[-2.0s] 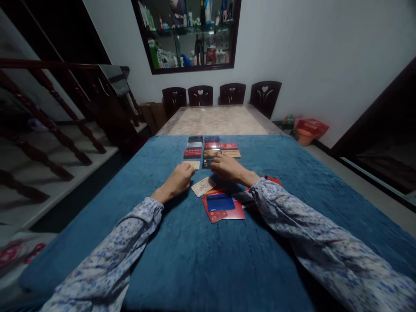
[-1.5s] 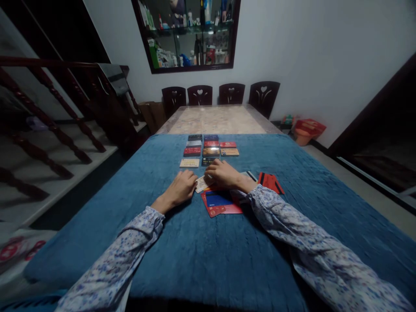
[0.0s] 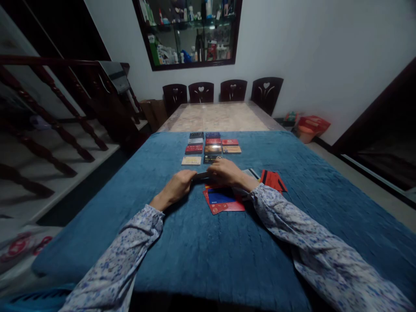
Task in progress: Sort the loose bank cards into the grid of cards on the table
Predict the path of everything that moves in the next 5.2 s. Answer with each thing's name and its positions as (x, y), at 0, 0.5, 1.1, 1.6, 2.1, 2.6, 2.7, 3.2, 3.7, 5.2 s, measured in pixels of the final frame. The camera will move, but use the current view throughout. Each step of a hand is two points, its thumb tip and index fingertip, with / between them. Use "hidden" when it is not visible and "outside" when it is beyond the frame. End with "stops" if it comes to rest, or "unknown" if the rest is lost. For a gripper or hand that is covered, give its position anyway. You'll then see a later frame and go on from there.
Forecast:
beige card: (203, 176) (203, 175) (202, 174) (201, 173) (199, 169) (191, 160) stops
left hand: (190, 178)/(198, 177) (191, 178)/(199, 172) (192, 180)/(198, 170) (192, 178)/(199, 168) (191, 175)/(196, 162) (183, 167)/(189, 155) (182, 165)/(189, 155) (183, 166)/(188, 160) (183, 165)/(188, 162) (185, 164)/(187, 164)
right hand: (213, 174)/(208, 174) (212, 174)/(206, 168) (212, 175)/(208, 169) (212, 173)/(206, 166) (210, 169)/(204, 164) (200, 163)/(199, 158) (199, 164)/(198, 158) (200, 164)/(200, 161) (201, 164)/(200, 162) (199, 162)/(199, 160)

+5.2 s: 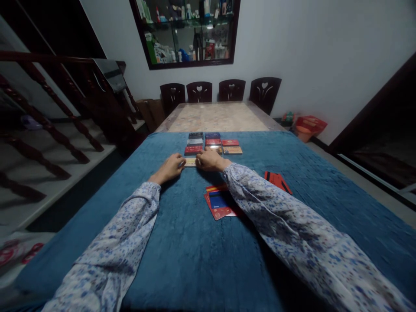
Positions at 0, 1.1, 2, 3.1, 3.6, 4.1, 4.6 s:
blue card: (220, 199) (220, 199) (222, 197) (224, 190) (222, 186) (223, 183) (224, 178)
left hand: (184, 165)/(186, 165) (202, 182)/(205, 183) (214, 207)/(215, 199) (212, 191)/(215, 191) (209, 186)/(216, 183) stops
right hand: (198, 164)/(198, 161) (227, 176)/(228, 177) (232, 204)/(227, 192) (233, 189)/(228, 188) (233, 186)/(228, 184) (233, 184)/(231, 185) (232, 175)/(228, 174)

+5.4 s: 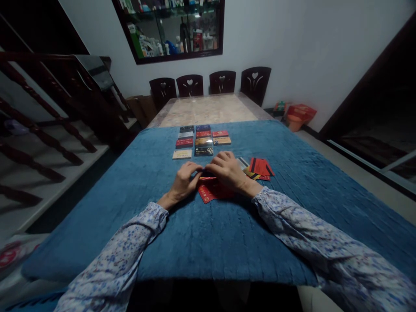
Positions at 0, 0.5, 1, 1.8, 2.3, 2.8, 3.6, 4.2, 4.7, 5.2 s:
blue card: (207, 172) (207, 172) (207, 170) (207, 166) (207, 164) (206, 150) (204, 135) (203, 127) stops
left hand: (200, 172)/(203, 171) (197, 173)/(201, 170) (197, 177)/(202, 167) (196, 174)/(200, 159) (196, 172)/(200, 156) (197, 160)/(200, 146) (197, 142)/(199, 135) (197, 133)/(199, 128) stops
right hand: (208, 169)/(204, 168) (219, 169)/(214, 167) (220, 173)/(212, 165) (218, 171)/(213, 158) (219, 168)/(212, 156) (217, 158)/(210, 145) (214, 142)/(208, 133) (211, 132)/(209, 126) stops

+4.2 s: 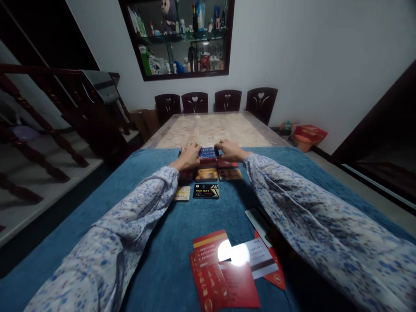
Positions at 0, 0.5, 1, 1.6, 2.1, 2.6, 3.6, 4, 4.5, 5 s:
left hand: (200, 159)/(202, 152) (201, 156)/(203, 152) (200, 157)/(201, 154) (200, 157)/(202, 156) (198, 157)/(200, 157) (199, 155)/(201, 154) (197, 176)/(201, 178) (195, 194)/(201, 194) (201, 221)/(204, 222) (206, 255)/(205, 244)
right hand: (217, 158)/(215, 151) (215, 155)/(214, 150) (215, 155)/(213, 152) (216, 156)/(211, 152) (215, 156)/(211, 152) (216, 152)/(214, 151) (222, 170)/(221, 171) (224, 188)/(223, 189) (225, 217)/(223, 215) (221, 248)/(218, 231)

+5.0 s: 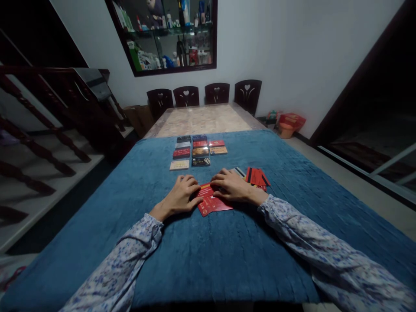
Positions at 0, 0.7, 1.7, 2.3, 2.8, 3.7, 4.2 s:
red card with yellow stripe: (205, 191) (206, 189) (206, 182) (207, 178) (211, 175) (205, 181) (204, 180)
left hand: (202, 199)/(201, 194) (202, 196)/(202, 195) (195, 184)/(200, 182) (193, 182)/(199, 180) (198, 183)/(203, 181) (196, 182)/(199, 180) (191, 182)/(196, 177)
right hand: (212, 195)/(210, 187) (211, 191)/(210, 189) (217, 179)/(213, 179) (216, 178)/(214, 178) (215, 171)/(211, 170) (216, 178)/(208, 175) (218, 178)/(210, 176)

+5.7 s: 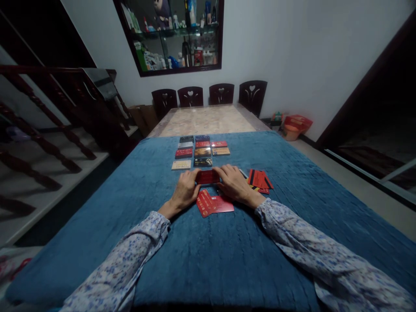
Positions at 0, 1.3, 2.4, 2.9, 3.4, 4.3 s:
red card with yellow stripe: (208, 177) (206, 156) (203, 144) stops
left hand: (197, 184)/(201, 171) (198, 162)/(202, 152) (197, 148)/(199, 145) (197, 149)/(199, 147) stops
right hand: (218, 181)/(212, 169) (215, 161)/(211, 152) (209, 147)/(208, 144) stops

